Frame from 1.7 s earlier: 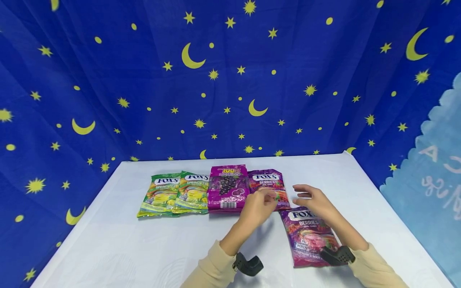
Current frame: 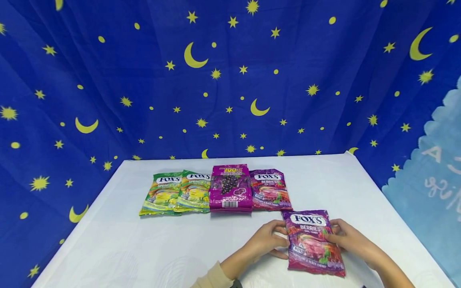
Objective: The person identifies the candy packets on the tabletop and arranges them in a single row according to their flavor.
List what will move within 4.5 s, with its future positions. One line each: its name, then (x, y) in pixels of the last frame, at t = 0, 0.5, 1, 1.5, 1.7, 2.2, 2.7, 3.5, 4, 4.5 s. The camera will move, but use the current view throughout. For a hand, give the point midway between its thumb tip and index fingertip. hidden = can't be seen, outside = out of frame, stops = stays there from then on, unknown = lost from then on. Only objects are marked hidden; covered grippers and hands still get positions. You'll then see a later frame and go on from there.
purple Fox's Berries candy packet: (312, 242) (309, 246) (298, 239) (286, 219) (281, 210) (276, 194) (275, 194) (275, 193) (279, 193) (293, 193)
left hand: (287, 236) (287, 234) (278, 229) (266, 210) (261, 203) (255, 188) (254, 187) (254, 188) (259, 188) (274, 187)
right hand: (324, 230) (324, 233) (312, 227) (300, 209) (295, 202) (291, 184) (292, 184) unknown

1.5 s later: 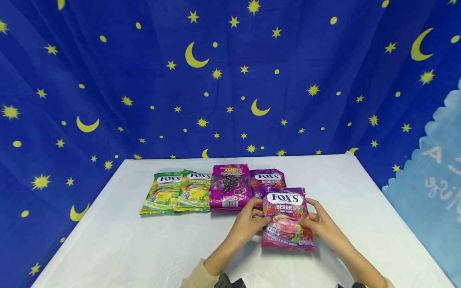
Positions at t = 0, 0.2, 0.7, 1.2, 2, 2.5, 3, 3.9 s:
purple Fox's Berries candy packet: (286, 219) (281, 210) (276, 194) (275, 194) (276, 193) (279, 193) (293, 192) hidden
left hand: (266, 210) (261, 203) (255, 188) (254, 187) (255, 187) (259, 187) (275, 186) unknown
right hand: (300, 209) (295, 202) (291, 184) (292, 184) unknown

